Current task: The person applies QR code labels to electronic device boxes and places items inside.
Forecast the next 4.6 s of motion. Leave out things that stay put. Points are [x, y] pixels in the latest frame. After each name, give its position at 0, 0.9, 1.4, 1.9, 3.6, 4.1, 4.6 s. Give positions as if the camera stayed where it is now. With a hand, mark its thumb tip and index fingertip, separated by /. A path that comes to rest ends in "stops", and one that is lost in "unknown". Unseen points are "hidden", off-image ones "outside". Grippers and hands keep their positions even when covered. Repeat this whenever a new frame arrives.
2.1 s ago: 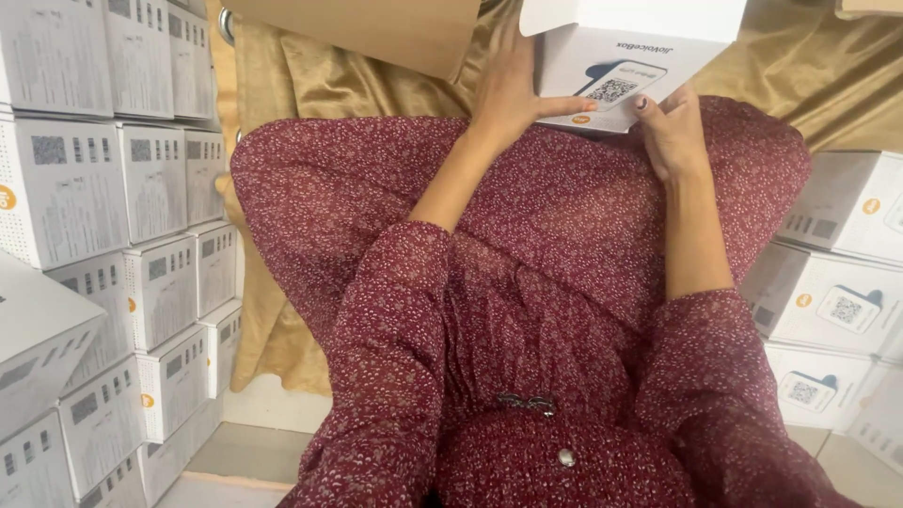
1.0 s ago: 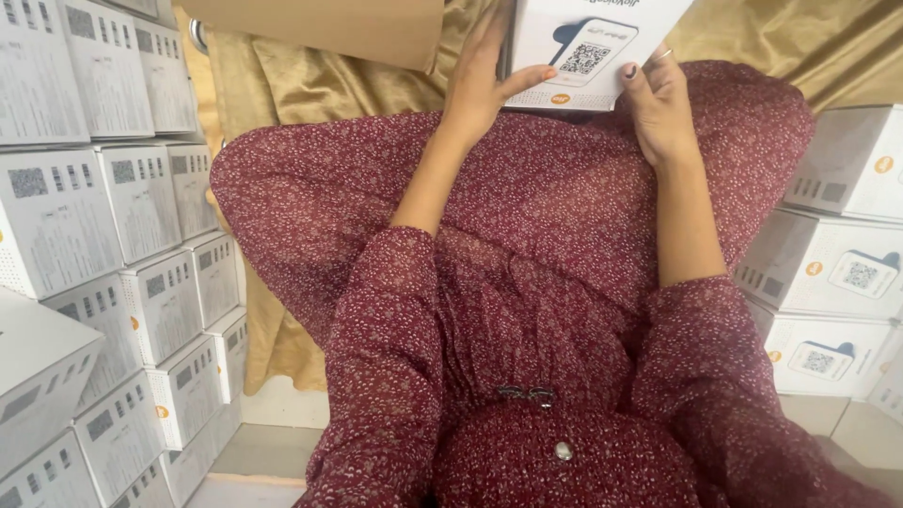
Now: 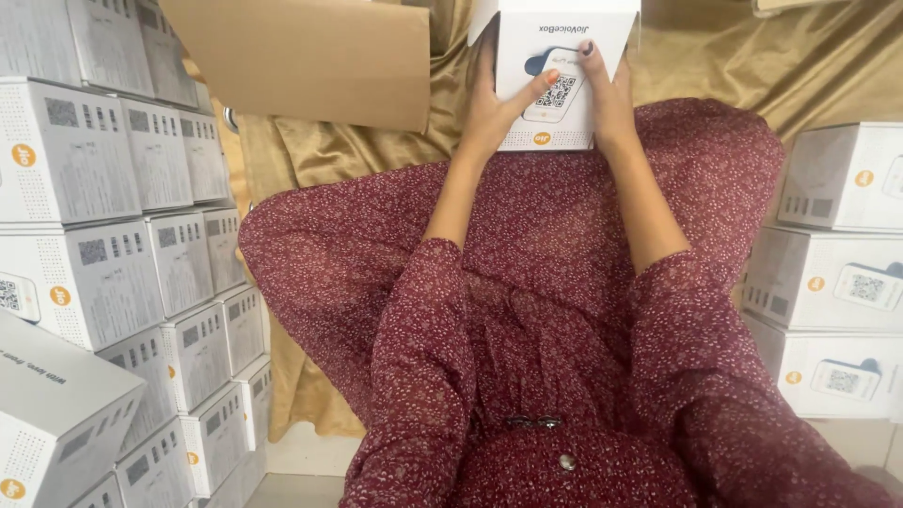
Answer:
white JioVoiceBox box: [553, 78] [541, 81] [545, 90] [546, 105] [536, 108] stops
left hand: [554, 82]/[509, 28] [545, 90]/[487, 27] [543, 91]/[493, 35] [527, 78]/[481, 34] [490, 76]/[481, 44] [488, 79]/[479, 44] [500, 58]/[494, 45]
right hand: [588, 51]/[580, 44] [560, 66]/[562, 53] [578, 63]/[574, 52] [586, 59]/[591, 58] unknown

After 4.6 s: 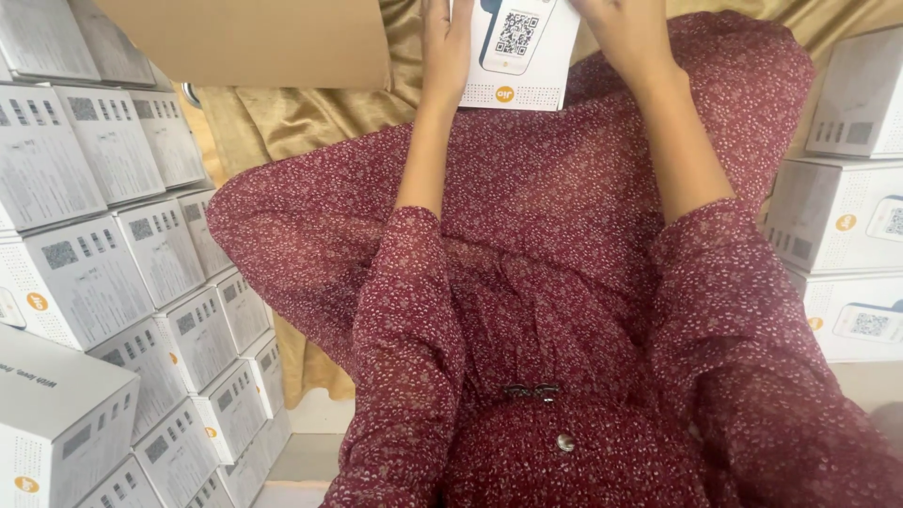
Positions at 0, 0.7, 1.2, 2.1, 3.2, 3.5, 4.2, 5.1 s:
white JioVoiceBox box: [516, 40] [512, 30] [511, 11] outside outside outside outside outside

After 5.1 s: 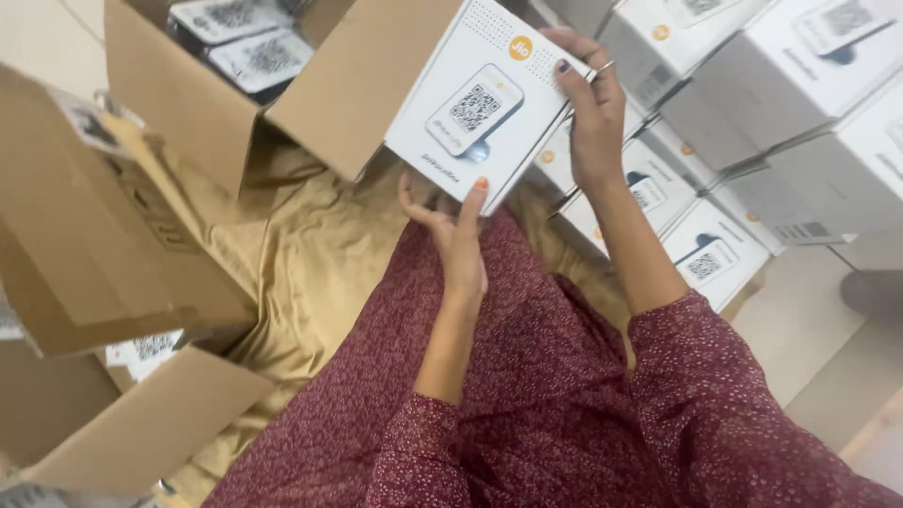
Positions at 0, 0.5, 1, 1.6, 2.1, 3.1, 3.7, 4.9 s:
white JioVoiceBox box: [483, 106] outside outside hidden hidden hidden hidden hidden
white JioVoiceBox box: outside outside outside outside outside outside [255, 313] [381, 244]
left hand: [479, 181]/[402, 170] [623, 80]/[612, 48] [526, 74]/[506, 35] [78, 365]/[18, 352] outside outside [201, 472]/[147, 440] [367, 221]/[327, 217]
right hand: [558, 71]/[554, 38] [631, 49]/[638, 2] [580, 56]/outside [159, 334]/[103, 297] outside outside [280, 334]/[249, 281] [405, 244]/[396, 226]

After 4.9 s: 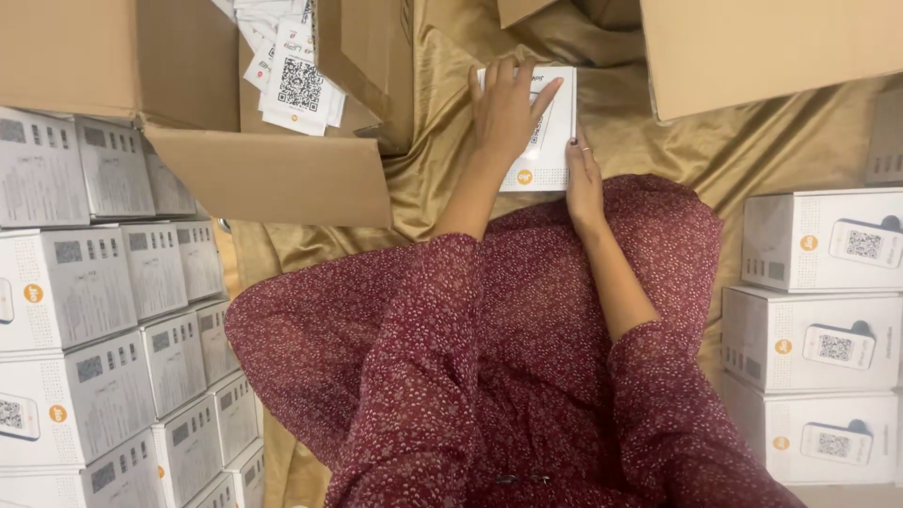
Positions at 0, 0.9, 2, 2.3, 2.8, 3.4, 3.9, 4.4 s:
white JioVoiceBox box: [531, 127] [502, 118] [501, 155] [492, 140] [489, 134] [508, 138] [509, 144] [513, 154]
left hand: [560, 95]/[527, 59] [448, 127]/[436, 106] [508, 115]/[502, 114] [457, 94]/[468, 104] [424, 110]/[440, 123] [361, 161]/[351, 161] [370, 210]/[344, 174] [488, 249]/[508, 228]
right hand: [573, 146]/[573, 123] [557, 165]/[567, 118] [526, 199]/[548, 136] [514, 196]/[543, 130] [506, 187]/[527, 135] [591, 143]/[601, 123] [528, 151]/[559, 108] [535, 150]/[570, 112]

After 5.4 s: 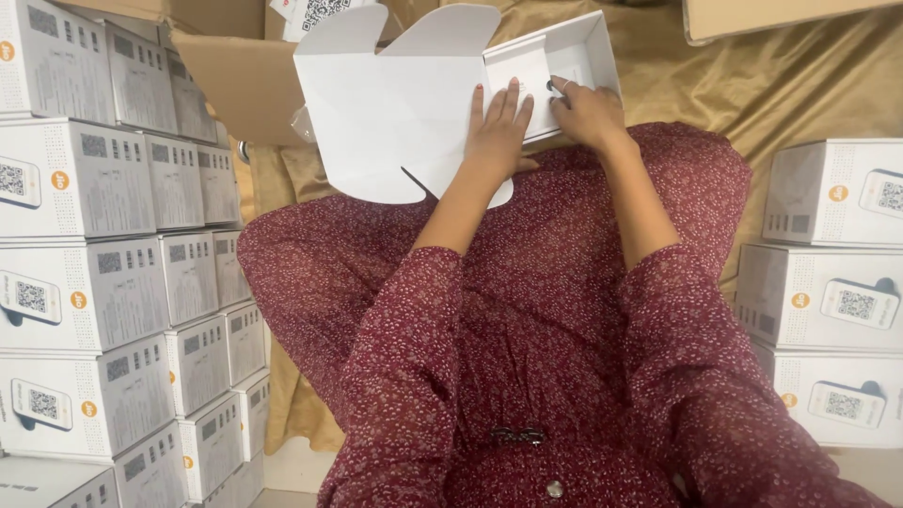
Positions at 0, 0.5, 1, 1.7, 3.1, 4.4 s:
white JioVoiceBox box: [539, 85] [553, 65] outside stops
plastic-wrapped QR speaker device: hidden hidden outside outside [541, 23] [536, 42]
left hand: [535, 173]/[529, 94] [560, 104]/[548, 69] outside outside [506, 105]/outside [508, 58]/[483, 65]
right hand: [554, 105]/[555, 82] [560, 82]/[571, 49] outside outside [584, 45]/[595, 24] [581, 48]/[611, 20]

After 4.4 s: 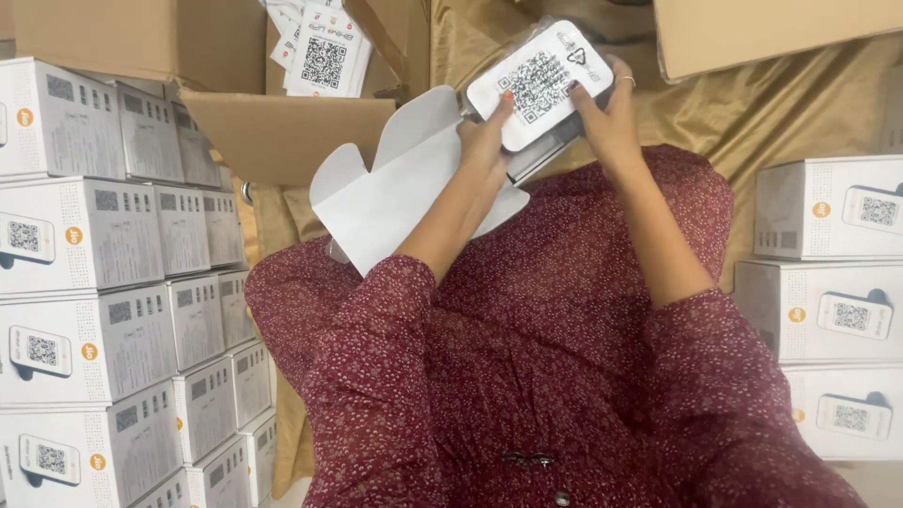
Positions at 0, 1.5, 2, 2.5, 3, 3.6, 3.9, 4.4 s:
plastic-wrapped QR speaker device: [538, 85] [538, 115] [534, 119] [521, 124] stops
QR code card: [323, 61] [323, 61] [323, 61] [325, 59] [326, 58] [319, 53] [269, 4] [244, 31]
left hand: [513, 100]/[488, 107] [539, 171]/[513, 96] [532, 152]/[518, 95] [259, 29]/[251, 18] [278, 20]/[265, 2] [285, 31]/[271, 25] outside outside
right hand: [579, 88]/[603, 63] [524, 144]/[531, 90] [521, 133]/[529, 82] [267, 36]/[235, 6] [368, 24]/[372, 17] [325, 32]/[351, 8] outside outside

